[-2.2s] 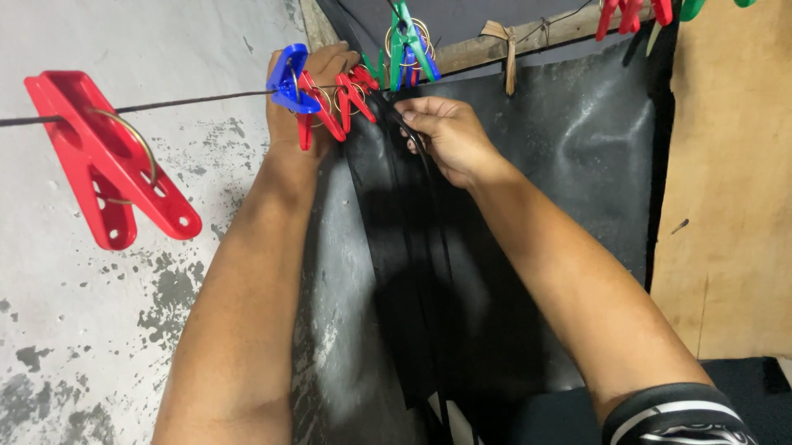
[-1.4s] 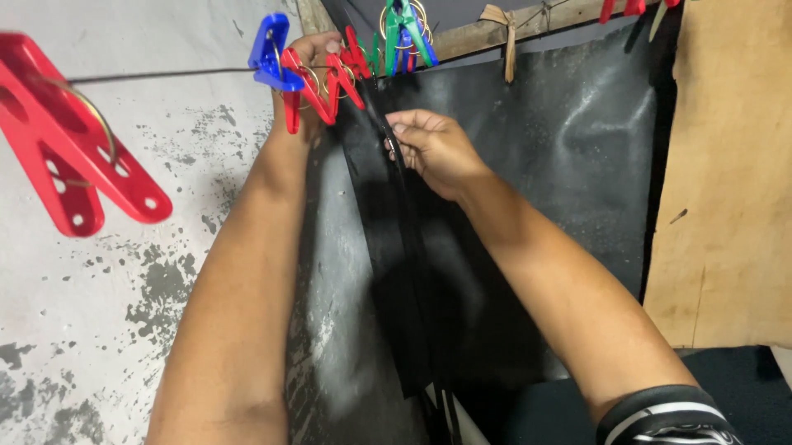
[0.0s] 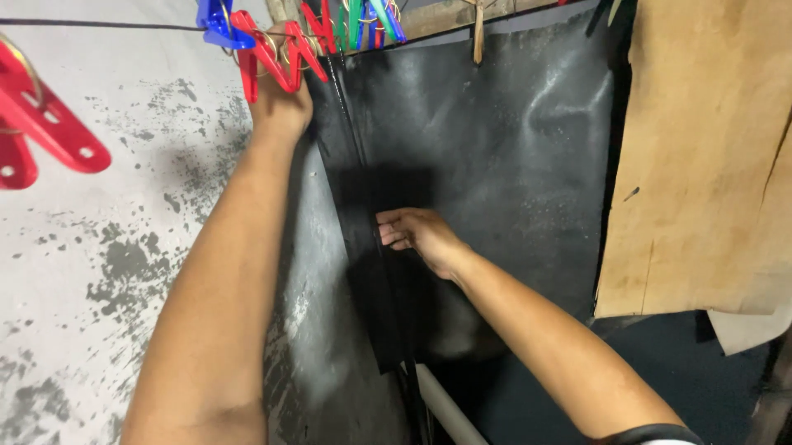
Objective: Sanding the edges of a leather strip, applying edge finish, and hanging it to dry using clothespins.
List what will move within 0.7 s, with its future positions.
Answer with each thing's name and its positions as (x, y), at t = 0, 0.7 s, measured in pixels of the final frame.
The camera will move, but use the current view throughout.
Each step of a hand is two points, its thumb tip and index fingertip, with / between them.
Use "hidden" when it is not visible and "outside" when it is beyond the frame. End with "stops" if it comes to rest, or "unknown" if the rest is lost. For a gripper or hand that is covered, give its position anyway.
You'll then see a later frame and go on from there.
black leather strip: (377, 222) (385, 267)
left hand: (291, 53)/(295, 36) (285, 161)/(275, 143)
right hand: (399, 226)/(375, 220) (427, 286)/(406, 274)

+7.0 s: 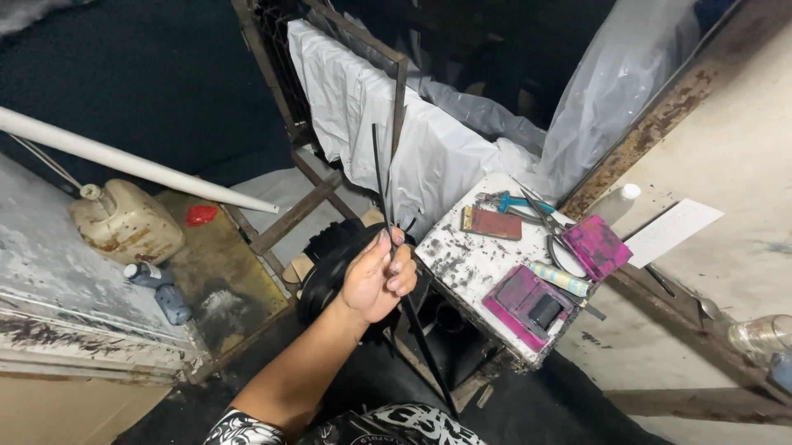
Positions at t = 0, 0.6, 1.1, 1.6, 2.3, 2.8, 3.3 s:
black leather strip: (398, 272) (408, 279) (392, 288) (339, 290) (423, 137) (490, 136) (513, 148)
left hand: (385, 236)/(398, 241) (400, 258)/(418, 262) (387, 264)/(407, 265) (296, 262)/(319, 269) (263, 254)/(298, 250) (364, 285)/(385, 267) (389, 300)/(406, 280)

